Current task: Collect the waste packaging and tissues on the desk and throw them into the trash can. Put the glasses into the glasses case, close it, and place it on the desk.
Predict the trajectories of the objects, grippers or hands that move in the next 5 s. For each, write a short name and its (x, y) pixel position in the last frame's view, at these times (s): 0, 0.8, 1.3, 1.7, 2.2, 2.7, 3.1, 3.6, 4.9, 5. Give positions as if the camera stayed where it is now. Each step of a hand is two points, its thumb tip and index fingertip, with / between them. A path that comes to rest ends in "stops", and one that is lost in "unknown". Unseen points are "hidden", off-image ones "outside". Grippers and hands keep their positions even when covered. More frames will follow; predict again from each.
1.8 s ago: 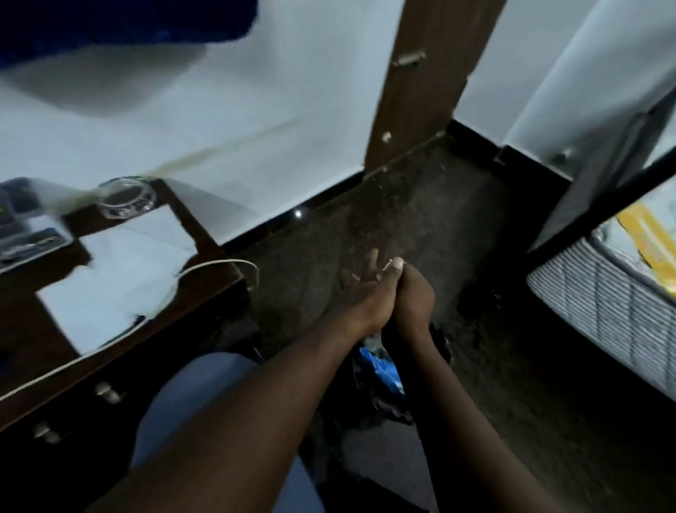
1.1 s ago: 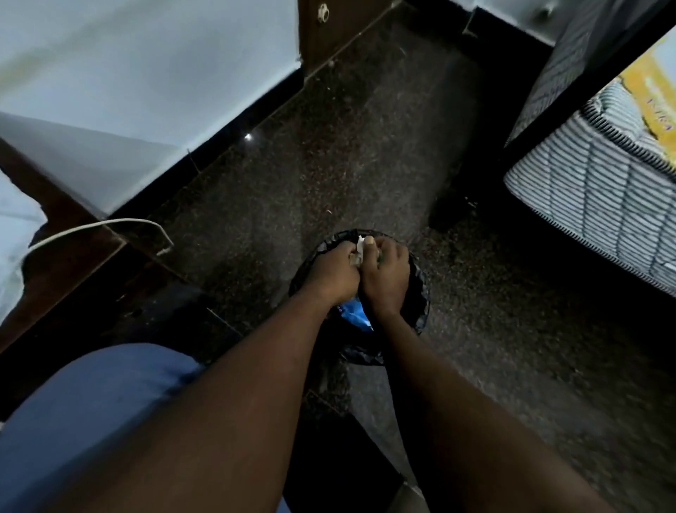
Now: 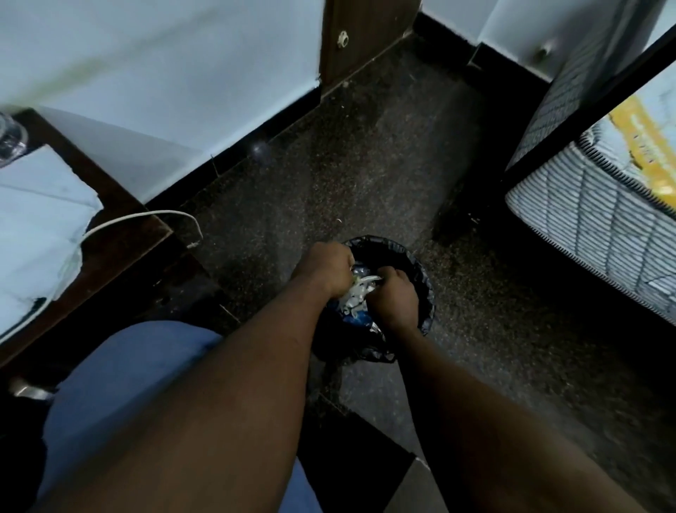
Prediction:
left hand: (342, 271)/(354, 268) outside outside outside outside outside outside outside outside outside
right hand: (380, 293)/(381, 274) (38, 245)/(38, 244) outside outside outside outside outside outside outside outside

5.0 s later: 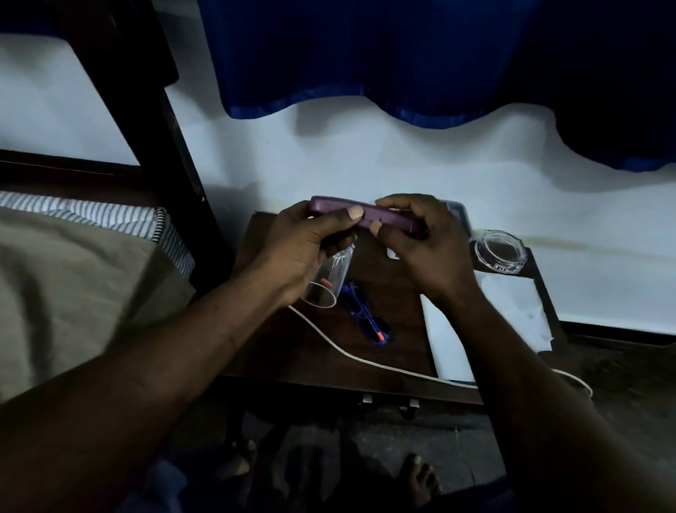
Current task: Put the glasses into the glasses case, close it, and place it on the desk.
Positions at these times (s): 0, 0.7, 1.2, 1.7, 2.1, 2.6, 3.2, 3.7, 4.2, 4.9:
maroon glasses case: (365, 215) (361, 229) (362, 230) (375, 235) (377, 240) (364, 222) (369, 223) (349, 218) (343, 208) (340, 210)
blue-framed glasses: (364, 313) (364, 313) (364, 313) (364, 313) (364, 313) (364, 313) (364, 313) (364, 313) (358, 306) (391, 259)
left hand: (354, 215)/(348, 213) (358, 226)/(356, 227) (358, 226)/(356, 228) (345, 270)/(362, 231) (368, 236)/(376, 238) (345, 242)/(347, 221) (338, 232)/(343, 224) (308, 183)/(329, 204) (294, 174)/(321, 198) (294, 173)/(321, 194)
right hand: (379, 225)/(383, 202) (375, 229)/(373, 221) (376, 224)/(376, 228) (407, 196)/(408, 231) (406, 194)/(400, 218) (388, 246)/(391, 233) (402, 234)/(398, 230) (413, 218)/(401, 236) (354, 320)/(368, 307) (399, 261)/(392, 252)

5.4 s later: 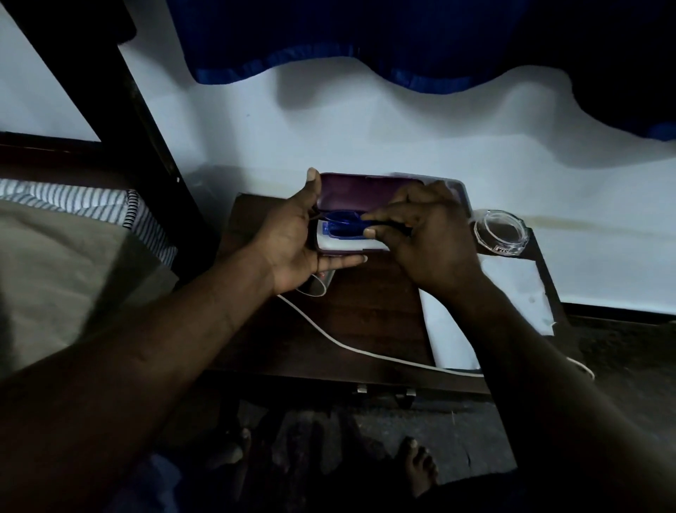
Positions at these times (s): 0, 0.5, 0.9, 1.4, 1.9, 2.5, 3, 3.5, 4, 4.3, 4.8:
maroon glasses case: (368, 209) (365, 208) (364, 210) (354, 207) (352, 221) (356, 213) (359, 206) (341, 189) (328, 197) (329, 206) (334, 207)
left hand: (316, 171)/(353, 203) (312, 167)/(350, 201) (312, 169)/(348, 204) (297, 161)/(337, 194) (331, 206)/(332, 203) (340, 197)/(338, 209) (344, 194)/(334, 204) (309, 196)/(308, 177) (295, 194)/(298, 180) (306, 207)/(307, 198) (312, 206)/(302, 197)
right hand: (371, 226)/(368, 211) (368, 234)/(363, 218) (366, 238)/(365, 215) (403, 199)/(401, 196) (387, 213)/(390, 208) (390, 203)/(381, 210) (398, 196)/(392, 204) (374, 205)/(389, 176) (353, 211)/(356, 185) (359, 216)/(360, 200) (372, 216)/(371, 204)

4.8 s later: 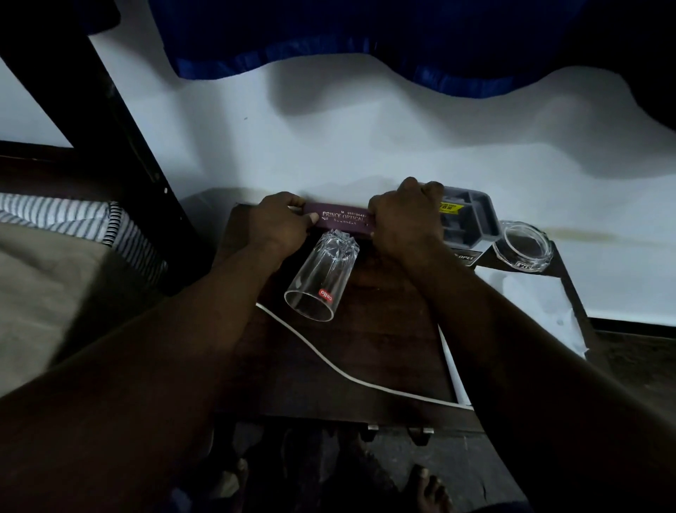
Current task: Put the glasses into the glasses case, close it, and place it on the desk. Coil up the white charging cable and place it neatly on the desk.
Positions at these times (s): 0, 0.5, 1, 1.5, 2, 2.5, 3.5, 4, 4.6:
maroon glasses case: (340, 219) (343, 220) (354, 226) stops
white charging cable: (368, 384) (368, 384) (368, 384) (368, 384) (368, 384) (475, 414) (431, 250) (345, 331) (278, 289)
left hand: (316, 218)/(305, 208) (320, 212)/(303, 206) (317, 219)/(300, 197) (428, 365)/(429, 349) (444, 422)/(432, 392) (450, 399)/(452, 398) (448, 330)/(454, 278) (378, 267)/(395, 268) (317, 184)/(332, 197)
right hand: (382, 230)/(381, 216) (387, 223)/(381, 206) (430, 242)/(425, 226) (431, 422)/(442, 400) (521, 349)/(521, 335) (519, 398)/(511, 370) (522, 319)/(513, 348) (415, 275)/(413, 297) (418, 242)/(387, 258)

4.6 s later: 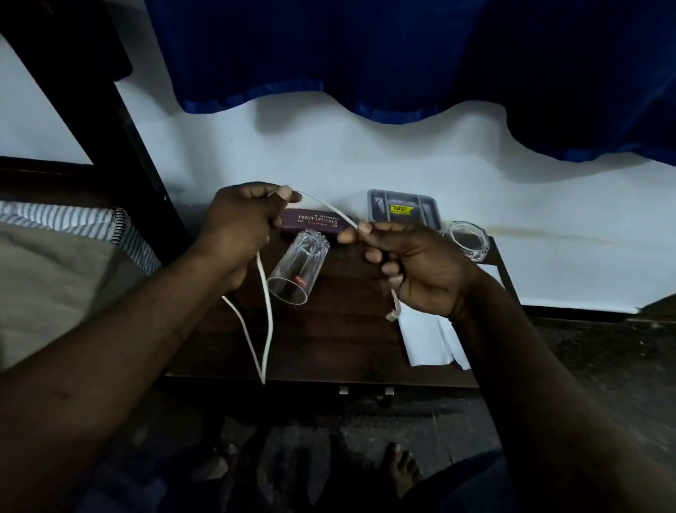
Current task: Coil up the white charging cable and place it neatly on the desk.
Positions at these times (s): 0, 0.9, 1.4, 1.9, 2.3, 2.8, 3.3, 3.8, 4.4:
white charging cable: (260, 264) (353, 269) (321, 228) (311, 234) (310, 224) (342, 218) (377, 212) (320, 248) (340, 223)
left hand: (288, 189)/(300, 198) (355, 281)/(364, 281) (323, 226)/(325, 213) (313, 226)/(324, 214) (318, 215)/(329, 214) (337, 249)/(351, 250) (350, 257)/(346, 264) (323, 232)/(321, 223) (335, 255)/(342, 270)
right hand: (360, 228)/(340, 241) (375, 196)/(373, 183) (330, 238)/(315, 218) (317, 220)/(304, 249) (346, 194)/(357, 228) (401, 182)/(394, 189) (394, 186)/(376, 189) (327, 201)/(309, 256) (401, 171)/(389, 184)

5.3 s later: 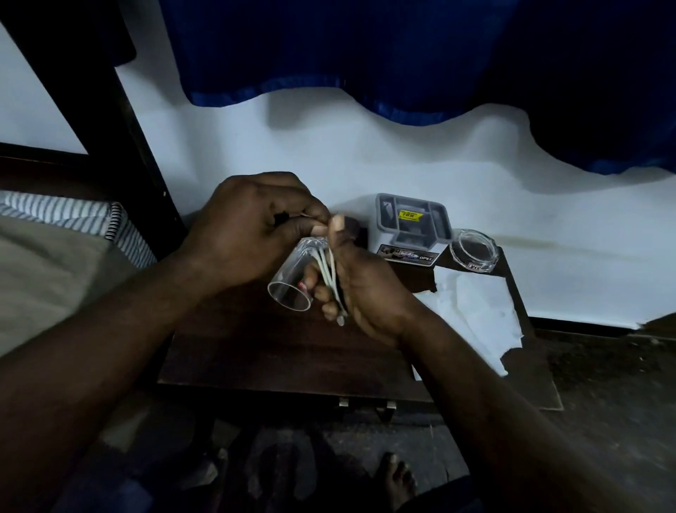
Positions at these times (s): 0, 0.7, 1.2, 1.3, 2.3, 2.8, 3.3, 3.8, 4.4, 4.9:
white charging cable: (328, 272) (372, 231) (375, 228) (375, 228) (357, 244) (361, 244) (359, 252) (345, 256) (331, 253) (345, 244)
left hand: (323, 222)/(330, 217) (346, 260)/(366, 250) (347, 237)/(369, 254) (358, 223)/(367, 251) (354, 243)/(359, 253) (336, 222)/(347, 246) (334, 256)/(340, 248) (332, 243)/(333, 246) (330, 235)/(324, 255) (313, 242)/(332, 235)
right hand: (335, 216)/(304, 280) (418, 191)/(411, 203) (416, 190)/(410, 208) (413, 190)/(406, 211) (385, 201)/(366, 225) (392, 201)/(373, 226) (387, 206)/(367, 230) (371, 213)/(348, 235) (350, 210)/(332, 235) (362, 210)/(360, 221)

